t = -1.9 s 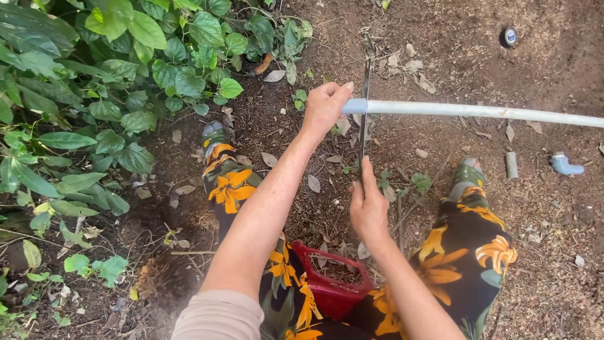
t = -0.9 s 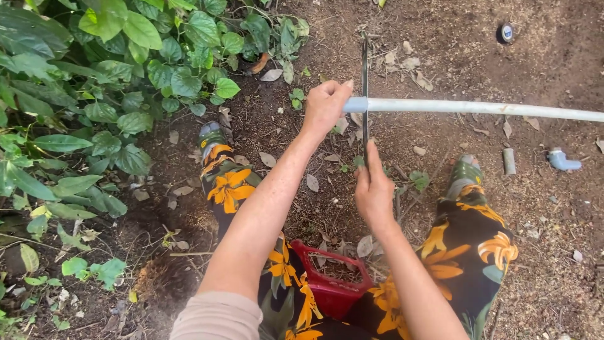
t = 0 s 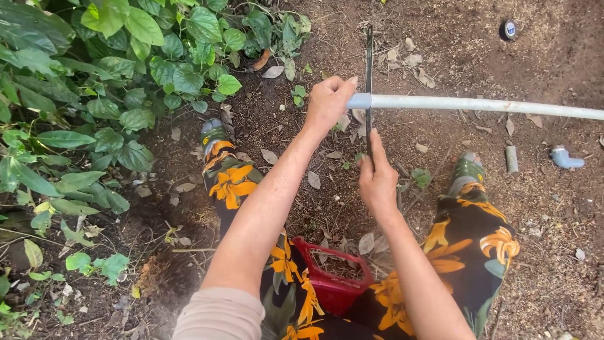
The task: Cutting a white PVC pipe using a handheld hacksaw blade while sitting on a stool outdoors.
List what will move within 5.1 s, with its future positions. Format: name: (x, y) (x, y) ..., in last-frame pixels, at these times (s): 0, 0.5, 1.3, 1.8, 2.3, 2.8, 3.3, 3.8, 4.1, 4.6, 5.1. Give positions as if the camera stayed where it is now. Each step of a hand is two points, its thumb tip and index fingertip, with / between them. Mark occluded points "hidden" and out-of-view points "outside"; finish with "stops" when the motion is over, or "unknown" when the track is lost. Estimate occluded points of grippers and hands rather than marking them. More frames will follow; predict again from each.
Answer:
hacksaw: (369, 97) (365, 99) (367, 121) (365, 121) (365, 119) (366, 112) (377, 112) (370, 106) (365, 126) (367, 126) (367, 131)
white PVC pipe with blue-grey end fitting: (474, 104) (473, 101) (472, 103) (476, 105) (485, 102) (492, 106) (506, 99) (495, 91) (493, 93) (495, 91) (500, 89)
right hand: (364, 158)/(373, 129) (360, 160)/(368, 132) (357, 180)/(365, 152) (358, 180)/(365, 154) (358, 177)/(365, 152) (359, 171)/(367, 144) (366, 176)/(377, 146) (358, 171)/(370, 141) (353, 189)/(366, 160) (357, 190)/(368, 160) (356, 195)/(369, 166)

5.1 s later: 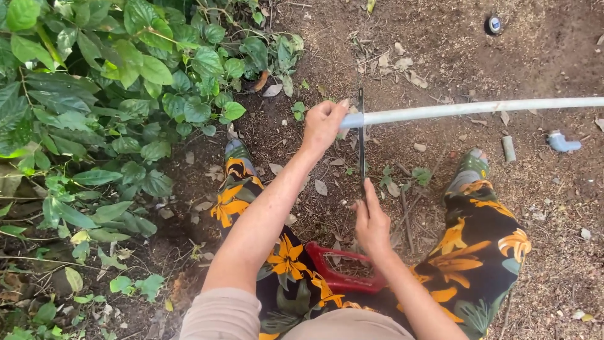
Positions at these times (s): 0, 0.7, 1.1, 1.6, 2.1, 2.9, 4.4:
hacksaw: (361, 148) (362, 115) (363, 116) (360, 109) (360, 111) (361, 136) (362, 119)
right hand: (357, 205)/(366, 179) (359, 172)/(366, 145) (362, 172)/(368, 146) (361, 167)/(368, 142) (359, 168)/(365, 138) (359, 194)/(365, 169) (358, 175)/(365, 149)

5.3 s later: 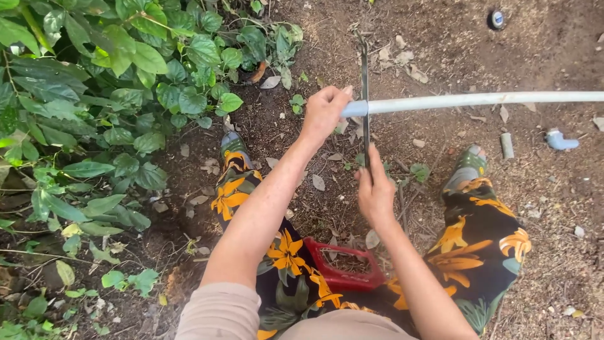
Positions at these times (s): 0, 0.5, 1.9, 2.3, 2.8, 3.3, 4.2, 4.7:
hacksaw: (365, 112) (361, 131) (362, 119) (363, 109) (360, 130) (361, 133) (358, 134) (358, 125)
white PVC pipe with blue-grey end fitting: (471, 99) (479, 94) (469, 99) (463, 100) (464, 98) (457, 99) stops
right hand: (364, 171)/(370, 144) (355, 190)/(363, 162) (356, 178)/(363, 152) (359, 167)/(364, 139) (356, 189)/(363, 165) (356, 190)/(363, 167) (354, 190)/(360, 166) (355, 183)/(362, 158)

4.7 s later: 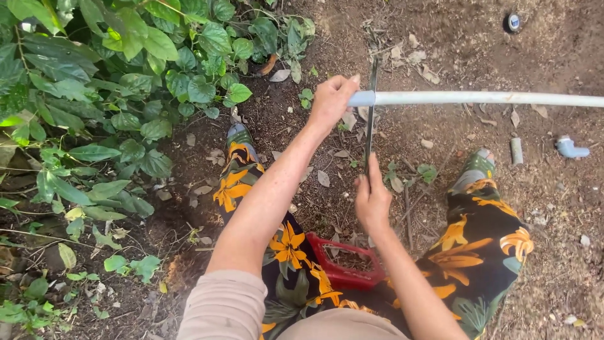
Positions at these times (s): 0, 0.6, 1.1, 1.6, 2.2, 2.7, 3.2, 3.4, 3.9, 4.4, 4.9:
hacksaw: (370, 119) (376, 94) (374, 96) (374, 100) (373, 127) (374, 124) (376, 113) (376, 106) (374, 116) stops
right hand: (363, 178)/(372, 152) (369, 152)/(380, 126) (366, 156)/(376, 129) (367, 161)/(374, 133) (363, 185)/(373, 161) (366, 182)/(374, 157) (369, 171)/(378, 145) (367, 163)/(375, 136) (365, 174)/(374, 149) (362, 178)/(373, 153) (369, 176)/(378, 152)

